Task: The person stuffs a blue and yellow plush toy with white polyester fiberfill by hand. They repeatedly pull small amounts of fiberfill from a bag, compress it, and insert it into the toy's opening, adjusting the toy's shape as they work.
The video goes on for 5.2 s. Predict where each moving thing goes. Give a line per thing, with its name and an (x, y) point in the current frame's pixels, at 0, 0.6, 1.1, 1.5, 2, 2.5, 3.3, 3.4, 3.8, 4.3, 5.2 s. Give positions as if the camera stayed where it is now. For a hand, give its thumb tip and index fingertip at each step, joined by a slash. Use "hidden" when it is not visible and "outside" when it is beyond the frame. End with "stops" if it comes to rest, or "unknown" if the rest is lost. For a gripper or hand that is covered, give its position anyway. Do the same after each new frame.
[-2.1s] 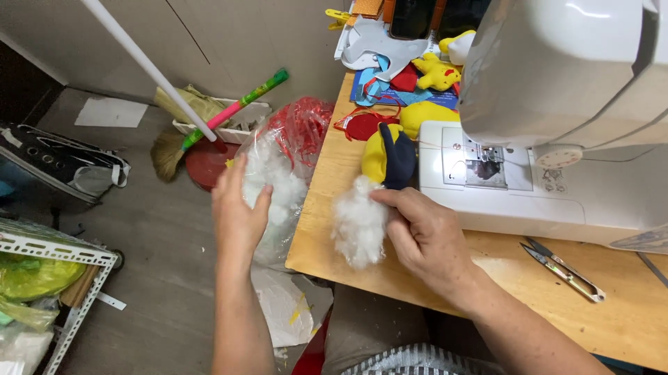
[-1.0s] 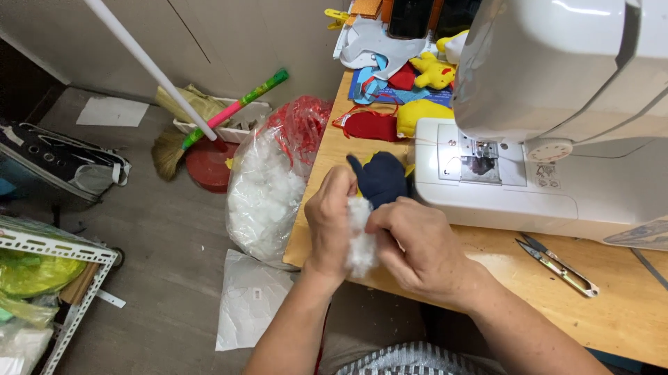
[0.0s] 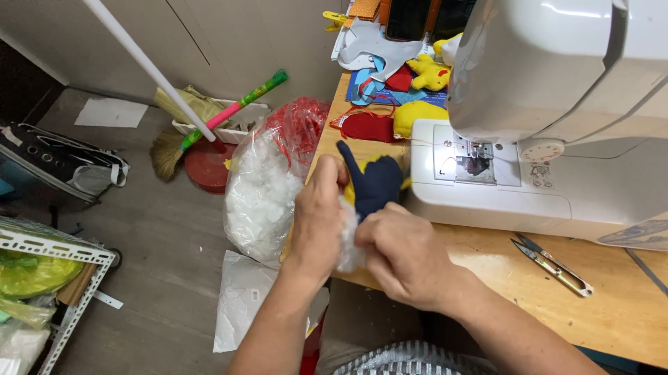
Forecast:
blue and yellow plush toy: (375, 185) (379, 173) (374, 178) (380, 163) (379, 170) (383, 176) (371, 185) (368, 204) (350, 211) (385, 211) (369, 225)
wad of white fiberfill: (349, 237) (370, 231) (359, 241) (363, 218) (363, 214) (359, 211) (345, 219) (325, 231) (316, 242) (343, 209) (332, 215)
left hand: (337, 213)/(344, 189) (372, 224)/(375, 216) (344, 194)/(344, 188) (367, 226)/(355, 181) (370, 207)/(370, 206) (364, 185)/(363, 159) (353, 190)/(343, 161) (342, 191)/(344, 170) (347, 206)/(335, 182) (321, 233)/(338, 214) (359, 203)/(360, 197)
right hand: (365, 240)/(350, 245) (398, 221)/(391, 218) (372, 228)/(359, 229) (405, 211)/(405, 203) (390, 222)/(385, 224) (380, 222)/(378, 228) (368, 241)/(364, 231) (394, 240)/(405, 196) (361, 233)/(354, 198) (394, 201)/(392, 176) (368, 243)/(384, 195)

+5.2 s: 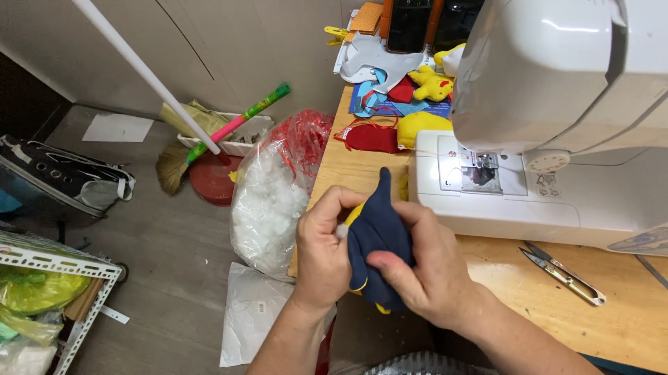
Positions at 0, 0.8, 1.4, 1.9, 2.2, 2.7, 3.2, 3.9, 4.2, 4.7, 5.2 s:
blue and yellow plush toy: (378, 240) (406, 241) (427, 245) (434, 237) (450, 261) (468, 265) (479, 271) (488, 265) (474, 267) (449, 258) (456, 254)
wad of white fiberfill: (341, 231) (365, 216) (374, 240) (378, 238) (396, 267) (414, 274) (422, 299) (423, 286) hidden hidden hidden
left hand: (368, 219)/(369, 212) (389, 258)/(370, 227) (386, 267)/(363, 241) (368, 282)/(368, 240) (387, 281)/(381, 261) (434, 319)/(420, 269) (427, 316)/(431, 305) (429, 297)/(431, 286) (449, 336)/(454, 270) (453, 331)/(450, 236) (425, 271)/(460, 246)
right hand: (377, 258)/(392, 209) (400, 253)/(427, 201) (424, 256)/(436, 209) (432, 258)/(450, 206) (440, 296)/(466, 245) (464, 297)/(485, 252) (486, 294)/(497, 263) (488, 283)/(510, 266) (466, 298)/(496, 244) (435, 290)/(466, 223) (441, 268)/(464, 204)

